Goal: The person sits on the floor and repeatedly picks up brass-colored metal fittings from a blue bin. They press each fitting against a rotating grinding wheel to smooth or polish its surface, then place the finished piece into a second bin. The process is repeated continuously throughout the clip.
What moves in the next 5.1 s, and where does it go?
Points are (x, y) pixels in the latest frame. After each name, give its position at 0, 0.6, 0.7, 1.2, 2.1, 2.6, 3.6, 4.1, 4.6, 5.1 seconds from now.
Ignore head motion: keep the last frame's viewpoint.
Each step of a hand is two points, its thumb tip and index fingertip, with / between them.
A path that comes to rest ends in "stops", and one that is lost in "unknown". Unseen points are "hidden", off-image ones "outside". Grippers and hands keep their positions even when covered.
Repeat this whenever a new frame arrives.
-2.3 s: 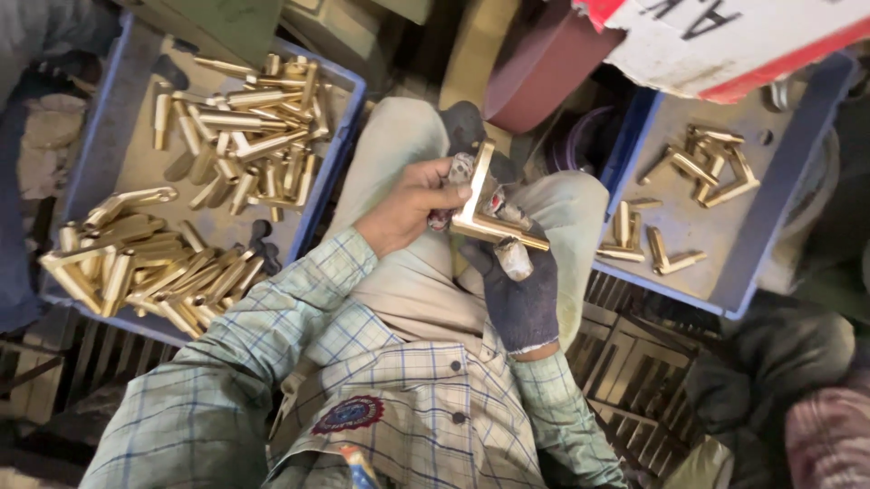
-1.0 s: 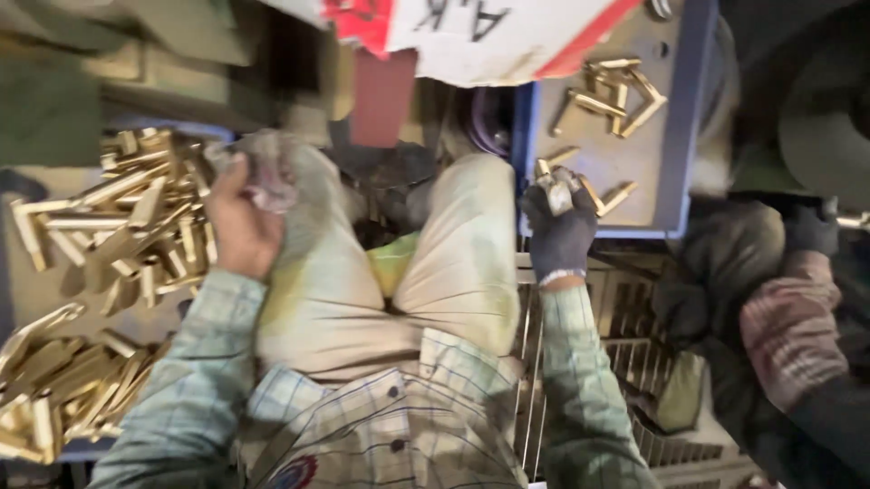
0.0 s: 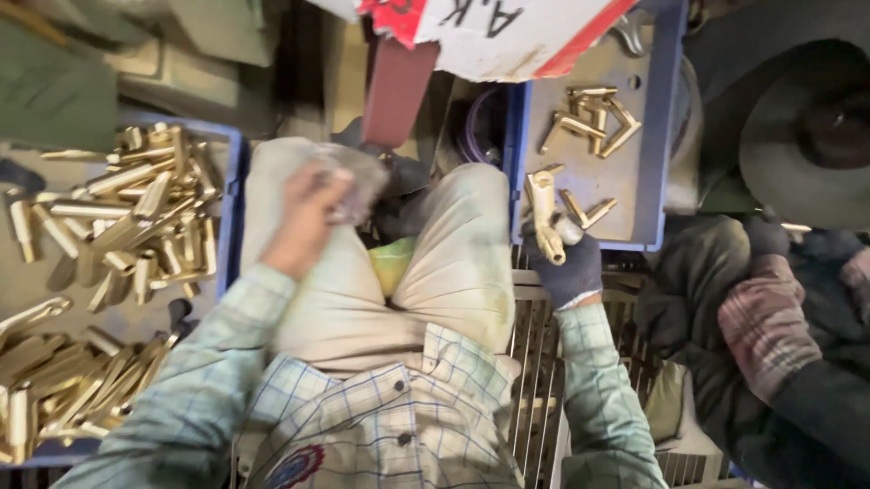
L-shaped brass fitting: (544, 215) (400, 254) (394, 239) (391, 160) (368, 145) (361, 151) (418, 187) (412, 164) (409, 159) (404, 163)
crumpled stained rag: (353, 183) (344, 234) (336, 233) (341, 184) (340, 171) (340, 173) (362, 192) (371, 181) (369, 180) (367, 189)
left hand: (343, 175)/(343, 166) (353, 220)/(360, 217) (340, 230)/(349, 216) (346, 185)/(345, 161) (332, 134)/(345, 146) (332, 141)/(344, 150) (367, 199)/(374, 181) (370, 165)/(378, 160) (369, 154)/(377, 159) (365, 162)/(372, 167)
right hand: (566, 216)/(543, 200) (411, 259)/(423, 233) (411, 242)/(420, 219) (403, 171)/(406, 151) (405, 156)/(404, 144) (395, 156)/(392, 147) (423, 196)/(434, 181) (433, 196)/(435, 174) (432, 193)/(430, 186) (423, 197)/(423, 197)

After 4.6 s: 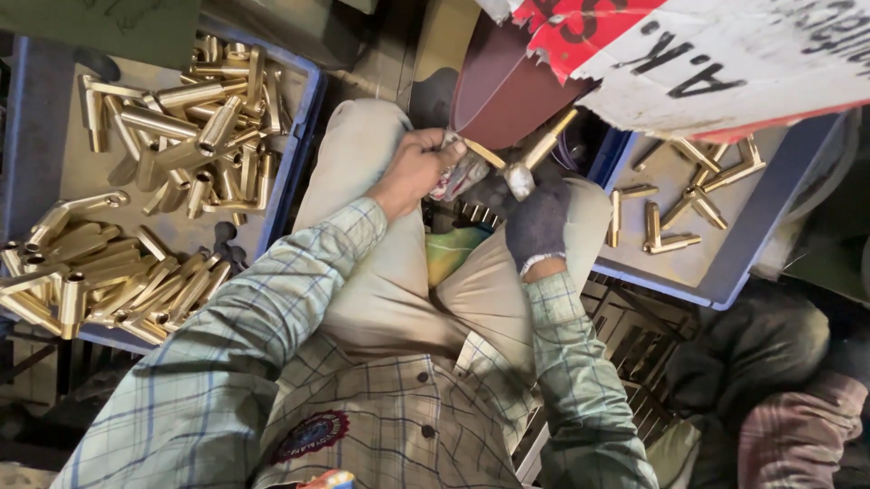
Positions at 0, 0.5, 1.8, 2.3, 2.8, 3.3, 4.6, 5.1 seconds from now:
L-shaped brass fitting: (511, 163) (502, 165) (487, 157) (451, 139) (488, 150) (507, 147) (495, 162) (482, 149)
crumpled stained rag: (457, 170) (450, 177) (442, 164) (440, 164) (444, 160) (442, 158) (438, 175) (438, 164)
left hand: (466, 142)/(472, 148) (457, 148)/(462, 154) (450, 136)/(455, 144) (444, 138)/(450, 146) (447, 131)/(453, 139) (443, 140)/(452, 140) (438, 160)/(446, 152) (438, 137)/(446, 146)
right hand: (516, 198)/(516, 189) (505, 199)/(505, 199) (498, 182)/(504, 161) (494, 196)/(502, 193) (496, 171)/(494, 159) (519, 162)/(523, 140) (514, 166)/(518, 158) (512, 156)/(510, 152)

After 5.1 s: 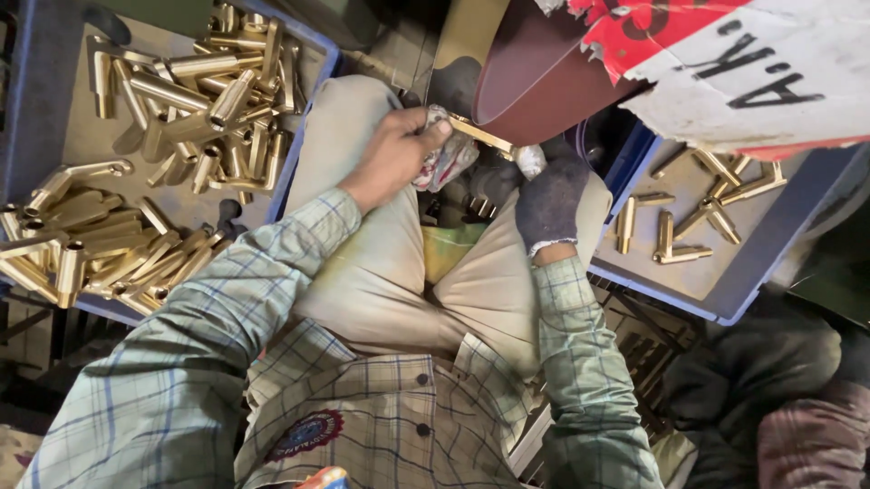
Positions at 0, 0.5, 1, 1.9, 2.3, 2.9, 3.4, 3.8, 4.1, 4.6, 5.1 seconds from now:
L-shaped brass fitting: (492, 140) (502, 149) (512, 146) (514, 246) (486, 304) (491, 271) (483, 202) (480, 199) (482, 196) (495, 177) (499, 158)
crumpled stained rag: (446, 153) (449, 156) (458, 152) (465, 209) (445, 236) (493, 232) (480, 170) (477, 169) (471, 171) (460, 179) (463, 170)
left hand: (448, 124)/(454, 135) (452, 132)/(462, 130) (458, 127)/(464, 135) (471, 202)/(488, 180) (479, 261)/(480, 240) (482, 245)/(505, 223) (484, 160)/(500, 164) (484, 152)/(495, 161) (484, 149)/(493, 161) (477, 135)/(490, 145) (468, 129)/(485, 131)
right hand: (523, 149)/(521, 145) (526, 159)/(522, 153) (537, 158)/(532, 151) (502, 264)/(550, 240) (463, 332)/(519, 298) (472, 291)/(494, 271) (472, 229)/(482, 212) (473, 227)/(480, 214) (516, 214)/(501, 195) (532, 179)/(518, 168) (484, 169)/(497, 159)

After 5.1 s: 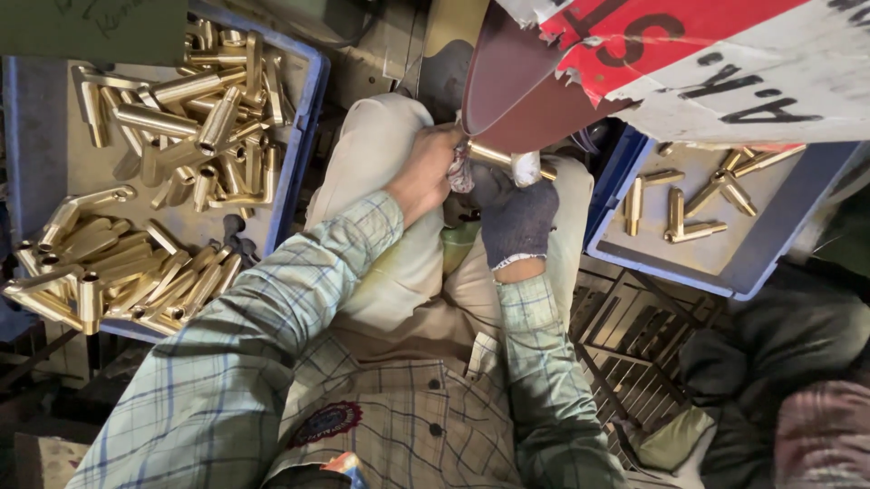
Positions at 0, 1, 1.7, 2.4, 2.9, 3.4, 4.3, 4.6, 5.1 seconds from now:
L-shaped brass fitting: (495, 156) (475, 280) (485, 213) (495, 174) (487, 146) (488, 216) (216, 166) hidden hidden
crumpled stained rag: (459, 170) (452, 239) (468, 182) (459, 177) (460, 163) (463, 192) (236, 196) (338, 173) (383, 164)
left hand: (462, 129)/(480, 129) (463, 228)/(483, 223) (480, 164)/(494, 170) (472, 132)/(484, 140) (458, 124)/(472, 124) (466, 155)/(481, 168) (206, 180)/(217, 175) (301, 150)/(320, 145) (357, 137)/(388, 136)
right hand: (479, 170)/(492, 159) (501, 309)/(498, 275) (472, 252)/(487, 226) (533, 183)/(515, 165) (474, 162)/(499, 163) (475, 255)/(493, 221) (392, 274)/(394, 238) (430, 271)/(434, 235) (642, 296)/(663, 275)

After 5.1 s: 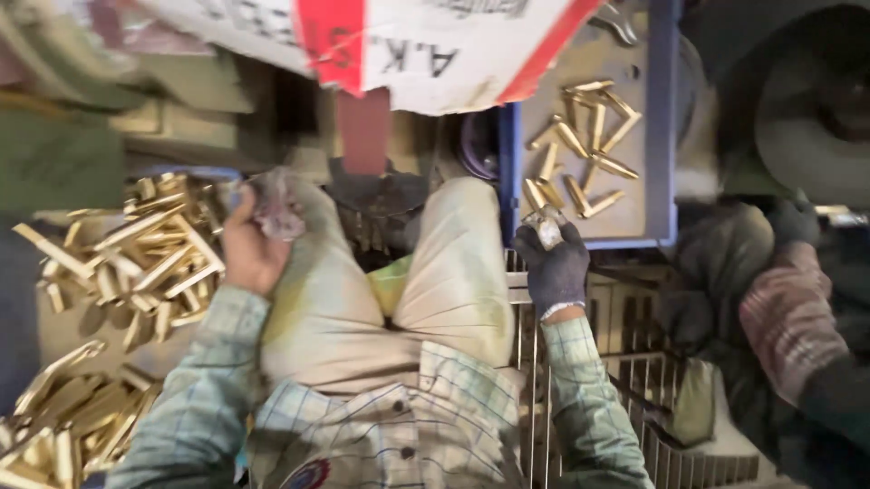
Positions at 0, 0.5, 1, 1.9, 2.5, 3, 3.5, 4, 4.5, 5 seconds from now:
L-shaped brass fitting: (546, 171) (546, 171) (555, 167) (408, 272) (376, 205) (360, 178) (352, 176) (355, 179) (375, 198) (400, 215)
crumpled stained rag: (277, 204) (275, 194) (278, 193) (326, 277) (313, 231) (317, 202) (320, 196) (324, 195) (310, 209) (339, 232)
left hand: (244, 187)/(273, 180) (244, 171)/(271, 166) (240, 171)/(273, 165) (337, 269)/(348, 256) (317, 238)/(314, 207) (312, 192)/(319, 185) (308, 172)/(322, 178) (312, 170)/(327, 182) (311, 211)/(320, 190) (339, 233)/(352, 217)
right hand: (532, 237)/(544, 215) (536, 166)/(563, 165) (552, 176)/(556, 170) (406, 290)/(421, 244) (379, 218)/(380, 188) (379, 183)/(382, 167) (393, 187)/(387, 160) (400, 193)/(394, 169) (370, 207)/(376, 183) (395, 227)/(414, 204)

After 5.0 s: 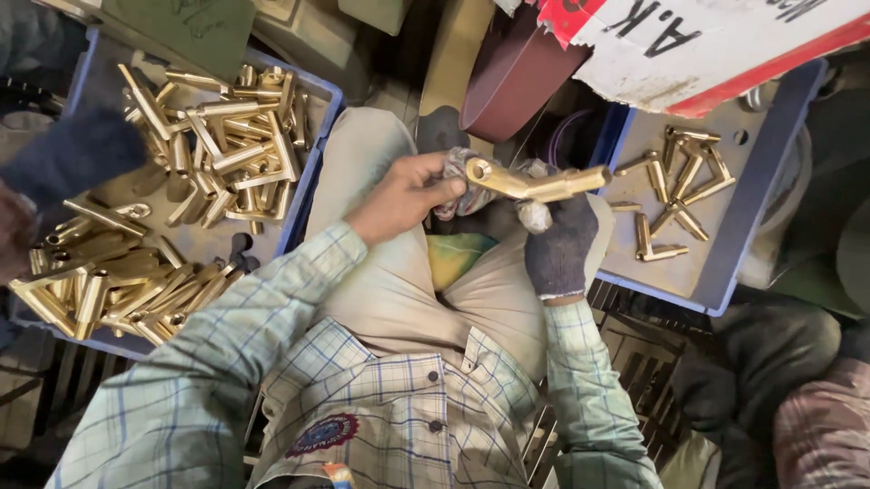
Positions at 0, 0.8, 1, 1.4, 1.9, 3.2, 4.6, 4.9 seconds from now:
L-shaped brass fitting: (530, 187) (505, 163) (503, 161) (515, 159) (521, 145) (504, 143) (517, 167) (521, 240)
crumpled stained rag: (462, 185) (453, 163) (456, 166) (464, 164) (464, 153) (454, 151) (448, 167) (437, 224)
left hand: (464, 186)/(478, 174) (462, 142)/(468, 147) (460, 142)/(466, 149) (467, 148)/(475, 148) (467, 140)/(475, 140) (454, 138)/(463, 138) (443, 166)/(458, 146) (440, 243)/(456, 198)
right hand: (521, 198)/(544, 182) (514, 203)/(516, 205) (511, 201)/(513, 205) (514, 178)/(524, 161) (519, 160)/(532, 142) (514, 160)/(522, 146) (527, 181)/(539, 148) (519, 252)/(552, 217)

